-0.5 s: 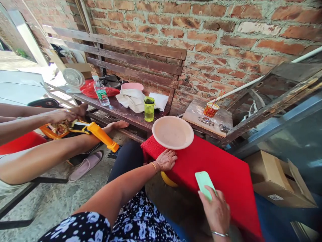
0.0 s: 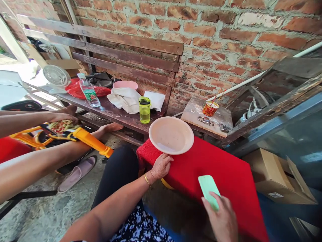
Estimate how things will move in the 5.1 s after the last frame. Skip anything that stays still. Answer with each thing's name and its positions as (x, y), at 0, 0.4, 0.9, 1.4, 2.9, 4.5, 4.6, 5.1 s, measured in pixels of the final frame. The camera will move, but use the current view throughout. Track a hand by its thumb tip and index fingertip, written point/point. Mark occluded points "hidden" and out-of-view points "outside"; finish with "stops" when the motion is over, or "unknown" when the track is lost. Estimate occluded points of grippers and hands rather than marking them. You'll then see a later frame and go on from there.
mint green scrub brush: (210, 190) (210, 185) (185, 169) (187, 164) (222, 171) hidden (253, 177) (195, 138)
left hand: (167, 163)/(173, 162) (170, 165)/(176, 165) (171, 166)/(177, 166) (169, 164)/(175, 163) (175, 189)/(184, 169) (176, 187)/(185, 170) (175, 186)/(185, 170) (173, 188)/(184, 171)
right hand: (206, 199)/(209, 194) (206, 193)/(209, 189) (183, 175)/(186, 172) (185, 169)/(189, 166) (220, 177)/(223, 174) unknown

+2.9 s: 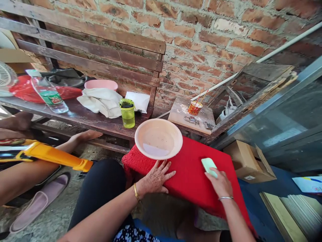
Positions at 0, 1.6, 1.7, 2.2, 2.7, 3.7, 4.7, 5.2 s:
mint green scrub brush: (209, 167) hidden (234, 168) (184, 138) (237, 160) (240, 171) (230, 169) (217, 168)
left hand: (168, 194)/(175, 172) (168, 192)/(176, 173) (168, 191)/(176, 173) (165, 193)/(175, 174) (161, 191)/(174, 174) (163, 190)/(174, 172) (163, 189)/(172, 171) (162, 188)/(172, 170)

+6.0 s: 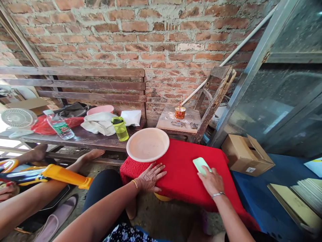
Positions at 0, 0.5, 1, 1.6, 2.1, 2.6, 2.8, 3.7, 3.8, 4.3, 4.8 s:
mint green scrub brush: (202, 166) (208, 171) (239, 185) (197, 179) (212, 182) (186, 178) (195, 180) (178, 186) (198, 189) (210, 187) (168, 174)
right hand: (202, 173)/(203, 167) (206, 178)/(208, 174) (234, 187)/(240, 186) (196, 189)/(197, 182) (209, 188)/(213, 184) (184, 187)/(188, 182) (195, 187)/(197, 184) (178, 196)/(178, 187) (195, 197)/(198, 190) (204, 190)/(212, 187) (166, 180)/(169, 175)

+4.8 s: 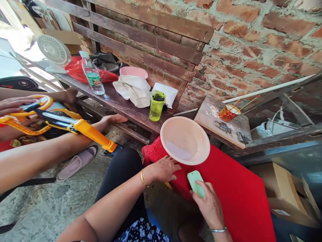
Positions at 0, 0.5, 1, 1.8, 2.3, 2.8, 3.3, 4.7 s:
mint green scrub brush: (196, 183) (191, 173) (199, 171) (208, 167) (209, 164) (239, 180) (241, 181) (269, 193)
left hand: (175, 179)/(181, 170) (175, 166)/(179, 161) (175, 168)/(178, 163) (189, 190)/(190, 180) (190, 187)/(193, 175) (192, 191)/(195, 176) (192, 192)/(196, 177) (187, 188)/(194, 176)
right hand: (194, 190)/(196, 183) (189, 180)/(191, 175) (194, 168)/(199, 167) (206, 173)/(207, 168) (207, 168)/(208, 164) (232, 179)/(236, 177) (236, 182)/(238, 179) (263, 191)/(266, 192)

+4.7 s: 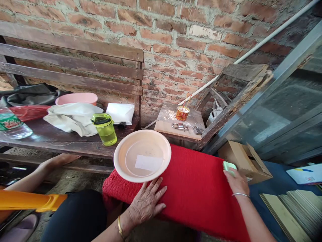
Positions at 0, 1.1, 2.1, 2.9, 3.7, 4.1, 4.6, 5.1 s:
mint green scrub brush: (230, 169) (237, 182) (175, 147) (240, 182) (240, 184) (251, 195) (177, 185) (220, 186)
left hand: (162, 205)/(166, 187) (158, 220)/(168, 190) (159, 217)/(167, 189) (158, 218)/(168, 190) (158, 217)/(166, 189) (159, 217)/(167, 189) (161, 216)/(167, 189) (161, 213)/(167, 189)
right hand: (226, 170)/(229, 169) (235, 182)/(234, 181) (175, 153)/(175, 149) (236, 181)/(235, 181) (236, 186)/(235, 184) (240, 191)/(241, 190) (176, 193)/(176, 186) (212, 189)/(215, 185)

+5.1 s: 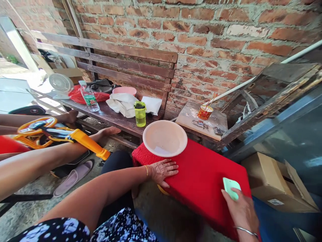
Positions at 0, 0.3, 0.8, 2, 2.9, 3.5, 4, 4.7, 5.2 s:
mint green scrub brush: (232, 188) (189, 161) (250, 197) (220, 203) (261, 239) outside (229, 210) (185, 175) (178, 168)
left hand: (170, 187)/(178, 172) (170, 187)/(178, 172) (170, 186)/(178, 172) (170, 187)/(178, 172) (169, 188)/(178, 172) (170, 187)/(178, 172) (173, 189)/(179, 173) (158, 149)/(156, 152) (161, 153)/(158, 155)
right hand: (223, 187)/(227, 187) (186, 165)/(188, 162) (240, 194)/(246, 197) (213, 208)/(217, 204) (247, 231)/(256, 234) (265, 240)/(270, 241) unknown

